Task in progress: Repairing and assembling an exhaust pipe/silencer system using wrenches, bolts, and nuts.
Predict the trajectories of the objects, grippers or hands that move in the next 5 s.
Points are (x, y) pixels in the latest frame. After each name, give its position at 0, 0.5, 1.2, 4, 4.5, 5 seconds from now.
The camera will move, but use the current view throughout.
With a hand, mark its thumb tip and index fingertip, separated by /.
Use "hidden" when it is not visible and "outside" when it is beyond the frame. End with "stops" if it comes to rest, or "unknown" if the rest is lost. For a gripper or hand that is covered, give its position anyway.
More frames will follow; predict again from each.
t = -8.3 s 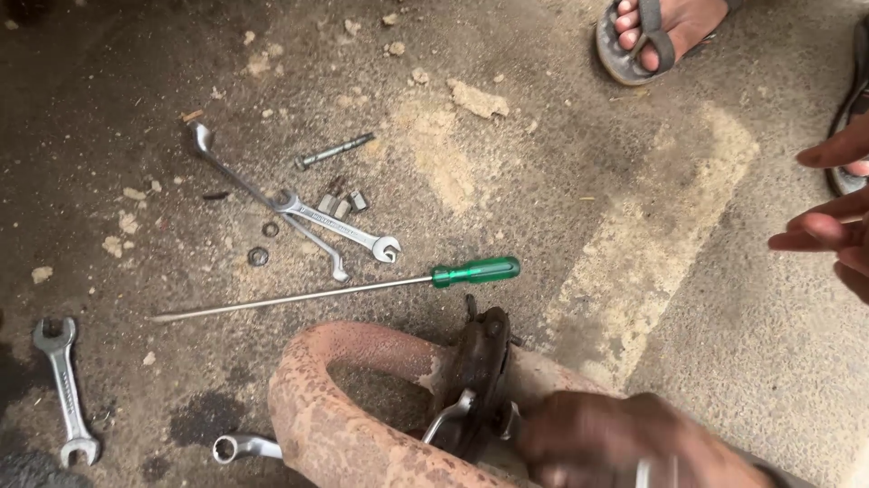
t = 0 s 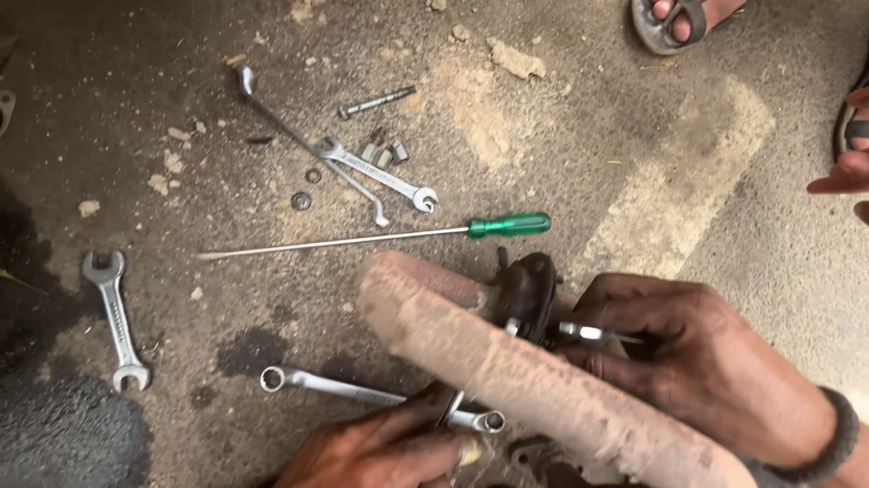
small open-end wrench: (618, 336) (645, 286) (651, 294) hidden hidden hidden
offset ring wrench: (455, 403) (429, 416) (407, 442) (399, 438) (385, 422) (376, 422)
left hand: outside outside/(422, 460) outside/(420, 481) outside/(417, 482) (372, 486)/(403, 462) (366, 482)/(404, 463)
right hand: (590, 369)/(568, 353) (612, 338)/(611, 307) (617, 337)/(602, 293) outside outside/(511, 465) outside/(530, 466)

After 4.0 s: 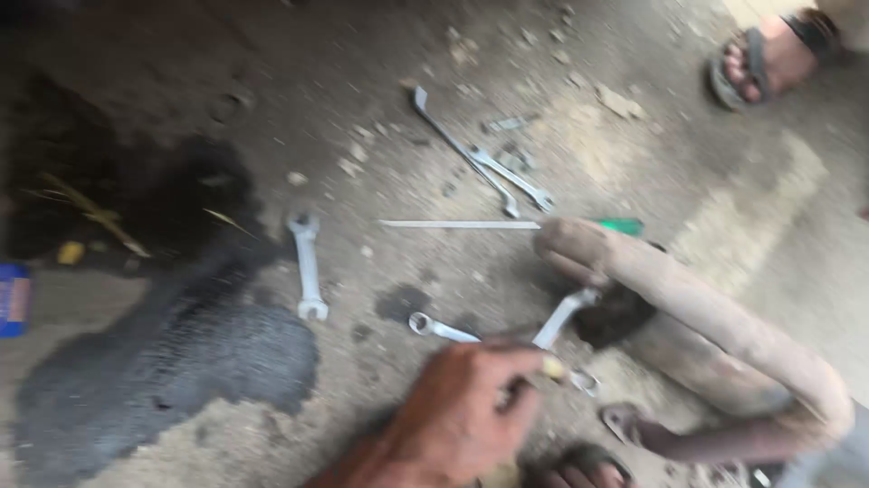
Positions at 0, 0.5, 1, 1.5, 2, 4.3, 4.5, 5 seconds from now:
offset ring wrench: (546, 336) (526, 331) (521, 328) (528, 329) (522, 324) (617, 361) (587, 368) (551, 371)
worn flat yellow plate: hidden (562, 398) (564, 425) (566, 428) (562, 442) (449, 258) stops
left hand: (535, 389)/(558, 372) (519, 376)/(539, 363) (517, 370)/(543, 360) (524, 371)/(550, 363) (518, 369)/(541, 359) (609, 412)/(624, 420) (571, 422)/(595, 432) (528, 424)/(561, 417)
right hand: (550, 485)/(555, 475) (597, 436)/(592, 406) (622, 442)/(603, 414) (610, 432)/(596, 416) (602, 438)/(591, 425) outside outside outside

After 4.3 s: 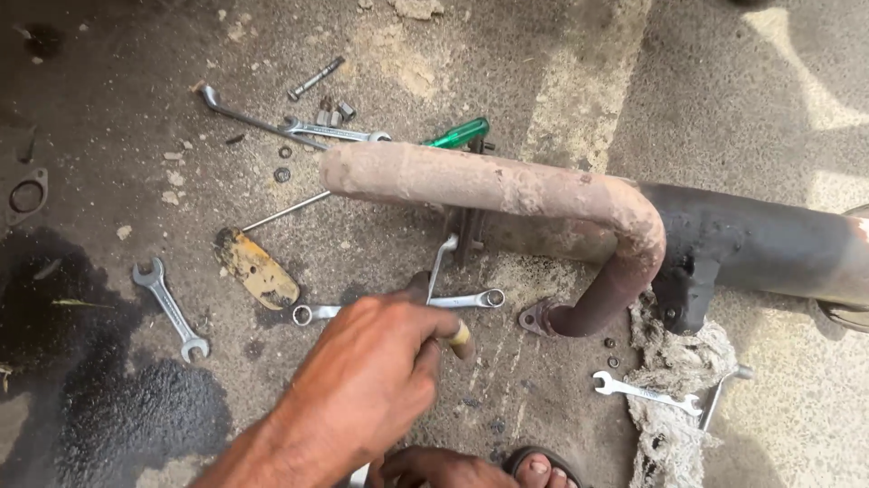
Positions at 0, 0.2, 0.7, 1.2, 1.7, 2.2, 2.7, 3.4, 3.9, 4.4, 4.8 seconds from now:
small open-end wrench: (648, 394) (648, 394) (648, 394) (647, 369) (536, 319) (462, 267) (442, 273) (464, 266) (459, 272) (443, 256) (448, 294)
offset ring wrench: (429, 296) (426, 309) (432, 315) (425, 311) (427, 273) (431, 285) (434, 285) (427, 307) (425, 303) (429, 294) (423, 298)
left hand: (428, 349)/(456, 347) (416, 369)/(456, 363) (420, 375)/(455, 353) (418, 352)/(452, 321) (422, 331)/(439, 252) (429, 347)/(453, 274) (423, 346)/(451, 307) (426, 353)/(452, 332) (423, 350)/(445, 317) (410, 351)/(447, 330) (417, 345)/(444, 324)
right hand: (410, 474)/(393, 467) (446, 463)/(444, 435) (590, 388)/(594, 374) (633, 393)/(641, 372) (573, 332)/(573, 307) (516, 284)/(524, 259) (487, 304)/(489, 284) (476, 296)/(488, 274) (482, 287)/(496, 276) (480, 270)/(482, 254) (467, 315)/(471, 302)

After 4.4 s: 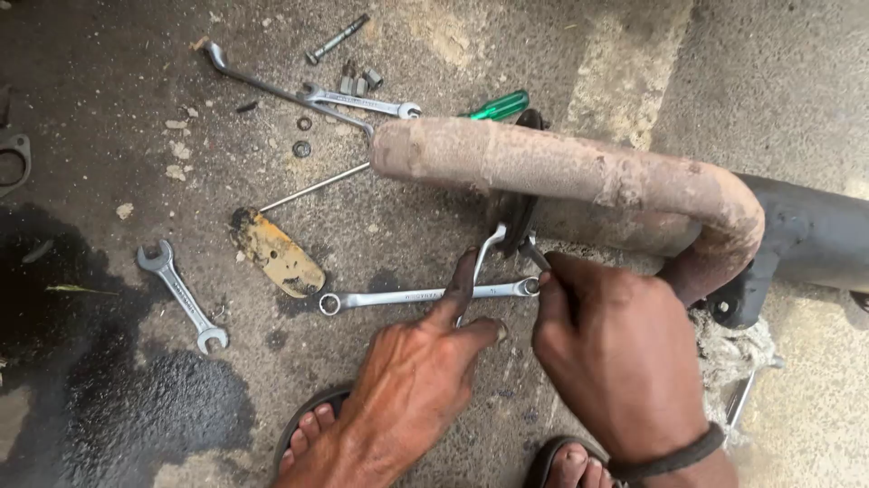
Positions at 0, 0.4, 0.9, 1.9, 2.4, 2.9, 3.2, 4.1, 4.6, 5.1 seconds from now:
small open-end wrench: (543, 264) (512, 301) (556, 269) (531, 260) (487, 335) stops
offset ring wrench: (468, 296) (465, 300) (465, 306) (462, 297) (465, 296) (451, 292) (439, 289) (335, 340) (387, 352) (391, 372)
left hand: (447, 357)/(487, 336) (458, 353)/(487, 330) (462, 361)/(488, 336) (459, 354)/(481, 338) (460, 354)/(477, 313) (446, 347)/(466, 307) (438, 348)/(456, 304) (341, 377)/(349, 340) (401, 383)/(409, 341) (402, 403)/(421, 363)
right hand: (551, 277)/(548, 257) (516, 321)/(517, 307) (557, 288)/(566, 264) (512, 328)/(533, 268) (541, 263)/(544, 221) (521, 245)/(529, 224) (521, 242)/(529, 220) (522, 240)/(530, 229) (523, 238)/(530, 229) (517, 247)/(523, 237)

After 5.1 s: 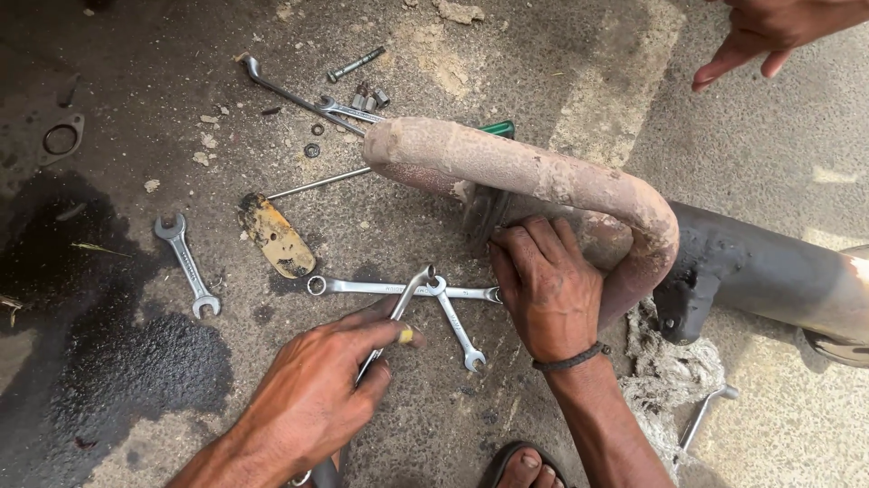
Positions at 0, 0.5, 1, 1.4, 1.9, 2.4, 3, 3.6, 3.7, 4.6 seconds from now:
small open-end wrench: (455, 323) (458, 308) (480, 331) (517, 283) (510, 273) (503, 265) (498, 251) (507, 274) (514, 277) (514, 282)
offset ring wrench: (376, 350) (378, 317) (433, 311) (447, 291) (453, 290) (455, 287) (452, 289) (450, 290) (457, 286) (452, 293)
left hand: (382, 376)/(404, 347) (397, 323)/(387, 266) (428, 325)/(444, 271) (415, 357)/(457, 330) (431, 378)/(452, 343) (431, 378)/(451, 343) (420, 375)/(439, 343) (420, 370)/(450, 341) (421, 353)/(449, 335) (422, 369)/(448, 345)
right hand: (495, 249)/(500, 240) (470, 333)/(479, 319) (470, 348)/(481, 336) (507, 299)/(522, 273) (507, 293)/(521, 268) (501, 281)/(513, 255) (493, 270)/(507, 252) (504, 267)/(510, 282) (504, 263)/(515, 289) (507, 264)/(513, 276)

